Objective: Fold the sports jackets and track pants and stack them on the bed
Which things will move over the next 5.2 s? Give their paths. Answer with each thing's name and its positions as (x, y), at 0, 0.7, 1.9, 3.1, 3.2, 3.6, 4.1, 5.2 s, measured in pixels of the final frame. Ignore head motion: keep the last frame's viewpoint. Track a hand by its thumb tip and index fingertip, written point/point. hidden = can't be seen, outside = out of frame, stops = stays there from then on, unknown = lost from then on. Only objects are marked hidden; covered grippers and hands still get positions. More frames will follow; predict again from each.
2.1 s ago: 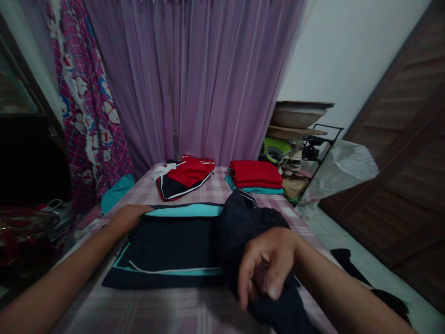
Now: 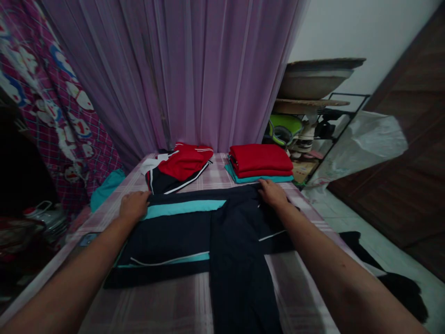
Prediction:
navy jacket with turquoise stripes: (209, 230) (209, 230) (207, 241) (209, 226) (211, 227) (208, 225) (208, 225) (212, 225)
left hand: (147, 201)/(149, 194) (178, 232)/(183, 218) (170, 245)/(175, 231) (152, 276)/(172, 256) (142, 253)/(145, 228) (137, 207)/(135, 204) (147, 210)/(121, 198) (193, 215)/(192, 203)
right hand: (261, 188)/(260, 179) (262, 215)/(257, 204) (233, 258)/(242, 261) (253, 206)/(248, 203) (253, 204)/(249, 201) (245, 197)/(246, 199) (245, 196)/(246, 199) (226, 194)/(221, 186)

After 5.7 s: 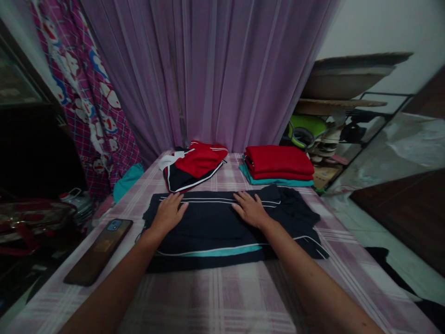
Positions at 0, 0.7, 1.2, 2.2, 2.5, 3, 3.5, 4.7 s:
left hand: (188, 204)/(185, 196) (182, 208)/(176, 197) (181, 208)/(173, 197) (183, 207)/(175, 196) (175, 201)/(173, 195) (157, 211)/(150, 206) (160, 212)/(150, 210) (170, 194)/(162, 197)
right hand: (230, 205)/(230, 195) (264, 194)/(268, 190) (273, 187)/(275, 183) (227, 204)/(228, 191) (223, 212)/(226, 201) (236, 216)/(237, 205) (210, 251)/(204, 235) (166, 254)/(161, 249)

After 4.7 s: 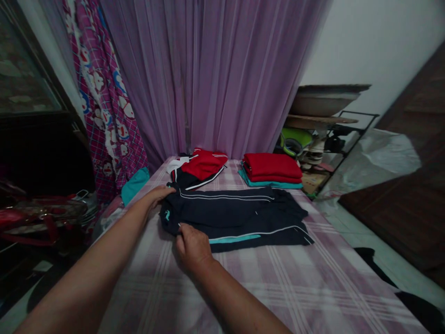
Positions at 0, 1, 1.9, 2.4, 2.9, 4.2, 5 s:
navy jacket with turquoise stripes: (233, 217) (249, 214) (225, 232) (234, 236) (235, 232) (237, 234) (230, 228)
left hand: (182, 191)/(175, 194) (214, 188)/(209, 186) (195, 236)/(189, 235) (208, 237)/(202, 225) (233, 246)/(233, 228) (199, 272)/(207, 254) (211, 205)/(199, 194)
right hand: (181, 238)/(177, 234) (239, 232)/(238, 215) (251, 224)/(249, 217) (259, 221)/(258, 212) (239, 247)/(234, 231) (283, 278)/(270, 259) (255, 206)/(259, 197)

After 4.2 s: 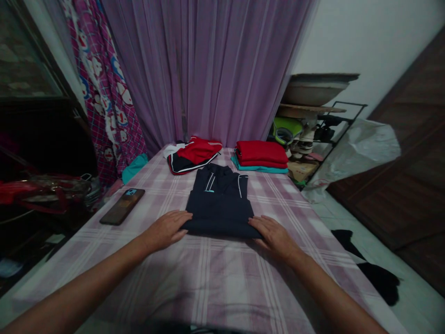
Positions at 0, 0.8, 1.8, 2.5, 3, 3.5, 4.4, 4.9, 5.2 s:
navy jacket with turquoise stripes: (220, 204) (217, 202) (219, 203) (217, 202) (219, 201) (217, 203) (242, 149) (261, 143) (260, 144)
left hand: (186, 231)/(194, 219) (201, 184)/(191, 175) (214, 191)/(214, 183) (206, 195)/(205, 187) (212, 201)/(211, 192) unknown
right hand: (255, 237)/(246, 224) (239, 185)/(244, 178) (217, 193)/(218, 186) (225, 197)/(231, 189) (221, 204)/(224, 195) (244, 203)/(247, 209) (267, 150)/(270, 148) (254, 146)/(260, 142) (254, 147)/(260, 142)

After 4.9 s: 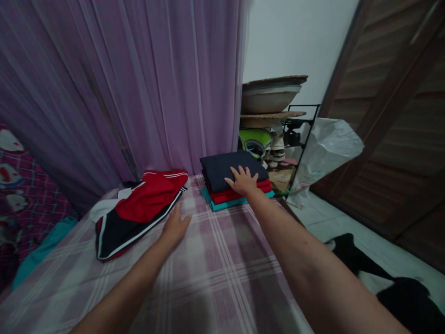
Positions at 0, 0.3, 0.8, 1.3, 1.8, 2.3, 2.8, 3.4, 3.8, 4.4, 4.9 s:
red, navy and white jacket: (140, 206) (138, 207) (130, 215) (132, 273) (163, 244) (136, 304) outside (94, 265) (133, 260) (105, 230) (143, 305)
left hand: (189, 215)/(183, 201) (129, 250)/(126, 233) (126, 268)/(132, 265) outside/(134, 299) (115, 317)/(126, 304) outside outside/(88, 307) outside/(32, 297) (183, 289)/(146, 244) outside (130, 255)/(139, 222)
right hand: (224, 176)/(231, 167) (226, 178)/(231, 167) (201, 260)/(193, 239) (237, 297)/(232, 300) (207, 327)/(188, 281) outside outside unknown

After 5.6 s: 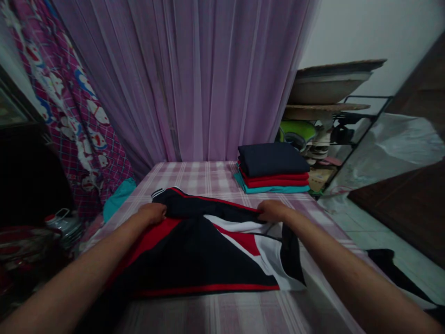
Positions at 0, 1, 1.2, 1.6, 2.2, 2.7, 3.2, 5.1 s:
red, navy and white jacket: (198, 246) (209, 222) (213, 240) (218, 236) (216, 235) (218, 236) (209, 227) (208, 251)
left hand: (165, 216)/(164, 214) (176, 245)/(179, 241) (190, 272)/(183, 282) (157, 203)/(155, 203) (172, 205)/(170, 204) (172, 212)/(169, 208) (157, 197)/(152, 196) (134, 290)/(136, 279)
right hand: (261, 218)/(259, 218) (300, 226)/(294, 218) (330, 233)/(321, 230) (280, 205)/(275, 200) (259, 197)/(259, 199) (263, 195)/(261, 194) (252, 198)/(251, 189) (349, 259)/(343, 265)

